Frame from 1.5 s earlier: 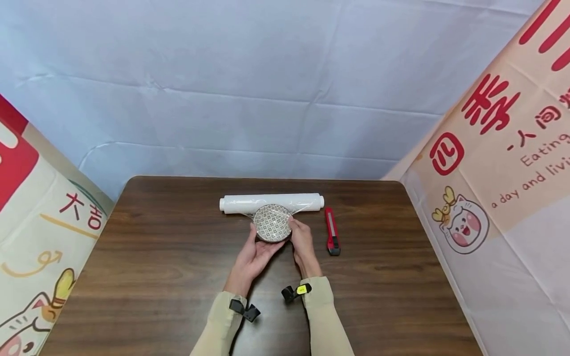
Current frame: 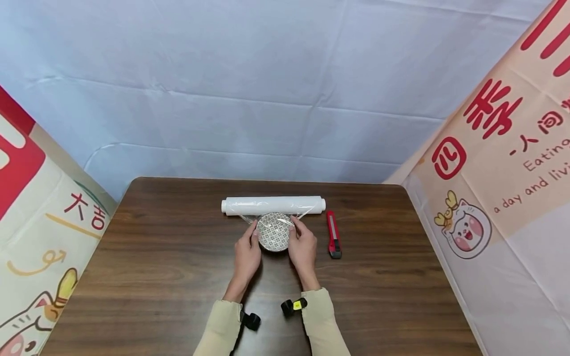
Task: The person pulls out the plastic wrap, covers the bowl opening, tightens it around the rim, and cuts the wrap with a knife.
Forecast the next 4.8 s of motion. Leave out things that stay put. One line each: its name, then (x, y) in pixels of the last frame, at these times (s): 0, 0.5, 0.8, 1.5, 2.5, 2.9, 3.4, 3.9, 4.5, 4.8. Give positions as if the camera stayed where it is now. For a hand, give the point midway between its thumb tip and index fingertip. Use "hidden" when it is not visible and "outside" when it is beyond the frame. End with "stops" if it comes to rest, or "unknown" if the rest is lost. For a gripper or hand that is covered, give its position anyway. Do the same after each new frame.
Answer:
patterned ceramic bowl: (274, 231) (276, 232) (276, 233) (275, 232) (274, 239) (273, 243) (272, 249) (271, 249) (273, 254) (273, 253)
left hand: (264, 225) (262, 228) (268, 231) (274, 234) (271, 239) (271, 242) (269, 247) (267, 248) (269, 253) (267, 254)
right hand: (298, 221) (328, 203) (333, 197) (323, 201) (321, 197) (322, 194) (323, 192) stops

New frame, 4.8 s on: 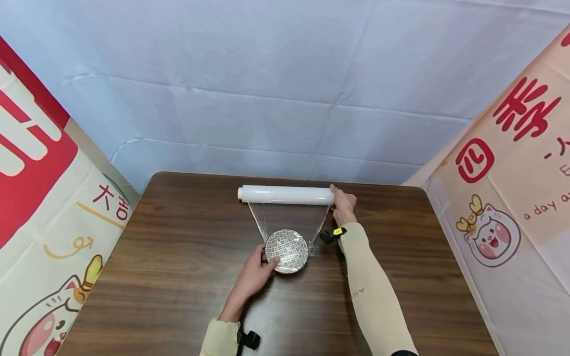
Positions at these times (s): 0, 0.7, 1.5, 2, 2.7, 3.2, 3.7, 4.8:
red utility knife: hidden hidden (350, 234) (351, 231) (359, 222) (354, 215) (349, 210) (337, 208)
left hand: (282, 251) (256, 212) (254, 201) (261, 196) stops
right hand: (339, 188) (345, 186) (360, 228) (357, 238) (367, 226) (359, 218) (354, 216) (346, 212)

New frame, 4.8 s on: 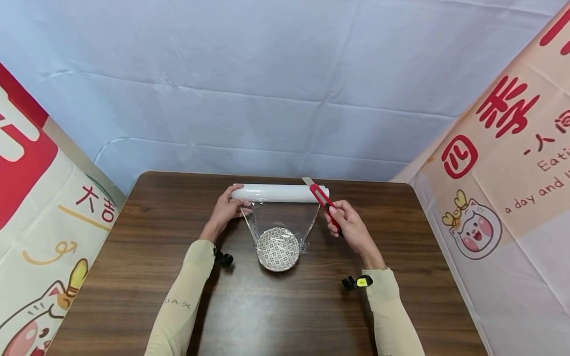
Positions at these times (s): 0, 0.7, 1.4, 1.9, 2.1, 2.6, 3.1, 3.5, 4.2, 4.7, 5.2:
red utility knife: (326, 204) (306, 197) (277, 187) (275, 188) (275, 187) (266, 191) (260, 193) (255, 194) (251, 194) (270, 190) (288, 190)
right hand: (336, 209) (311, 202) (279, 192) (277, 192) (276, 192) (271, 196) (266, 199) (263, 199) (260, 198) (280, 195) (297, 197)

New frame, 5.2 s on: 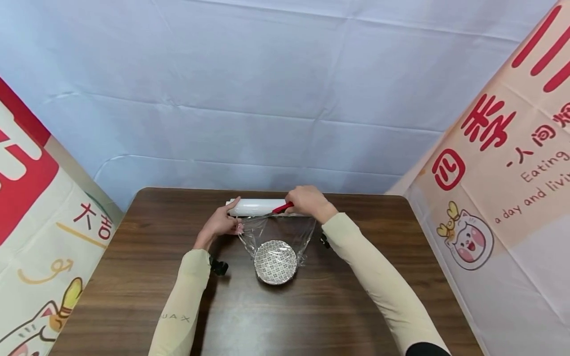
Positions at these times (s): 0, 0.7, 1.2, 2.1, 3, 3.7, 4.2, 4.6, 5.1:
red utility knife: (286, 207) (296, 198) (298, 199) (299, 200) (304, 201) (364, 198) (378, 203) (382, 215) (357, 233)
left hand: (245, 208) (253, 202) (271, 203) (281, 207) (281, 208) (281, 209) (279, 202) (269, 196) (266, 205)
right hand: (295, 213) (301, 206) (304, 207) (305, 208) (315, 207) (373, 205) (383, 212) (384, 221) (365, 236)

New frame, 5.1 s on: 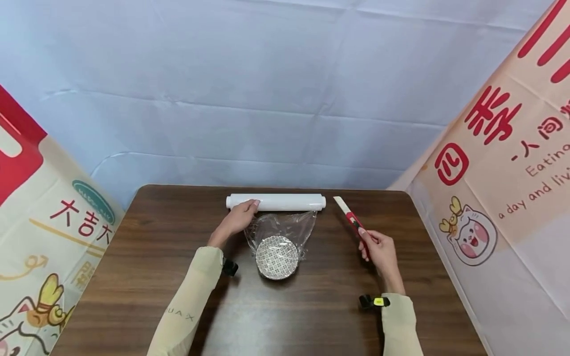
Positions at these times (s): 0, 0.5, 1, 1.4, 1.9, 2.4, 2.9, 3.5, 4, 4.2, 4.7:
red utility knife: (358, 229) (353, 232) (349, 236) (350, 237) (344, 236) (343, 235) (344, 235) (358, 241) (363, 242) stops
left hand: (266, 202) (266, 206) (265, 207) (265, 210) (268, 214) (263, 218) (262, 219) (260, 220) (256, 221) stops
right hand: (366, 232) (356, 233) (354, 229) (355, 229) (350, 229) (348, 229) (348, 231) (359, 239) (371, 244) (372, 243) (352, 228)

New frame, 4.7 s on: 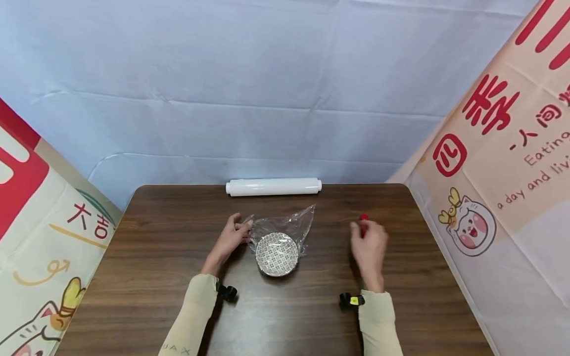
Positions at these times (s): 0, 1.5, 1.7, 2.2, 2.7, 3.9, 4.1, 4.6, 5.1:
clear plastic wrap sheet: (279, 233) (277, 235) (277, 235) (276, 236) (276, 236) (277, 235) (278, 237) (281, 241) (278, 247)
left hand: (252, 217) (261, 217) (260, 216) (254, 220) (238, 214) (273, 231) (272, 234) (271, 240) (270, 243)
right hand: (351, 223) (299, 222) (299, 221) (312, 222) (328, 216) (297, 233) (298, 234) (298, 239) (299, 240)

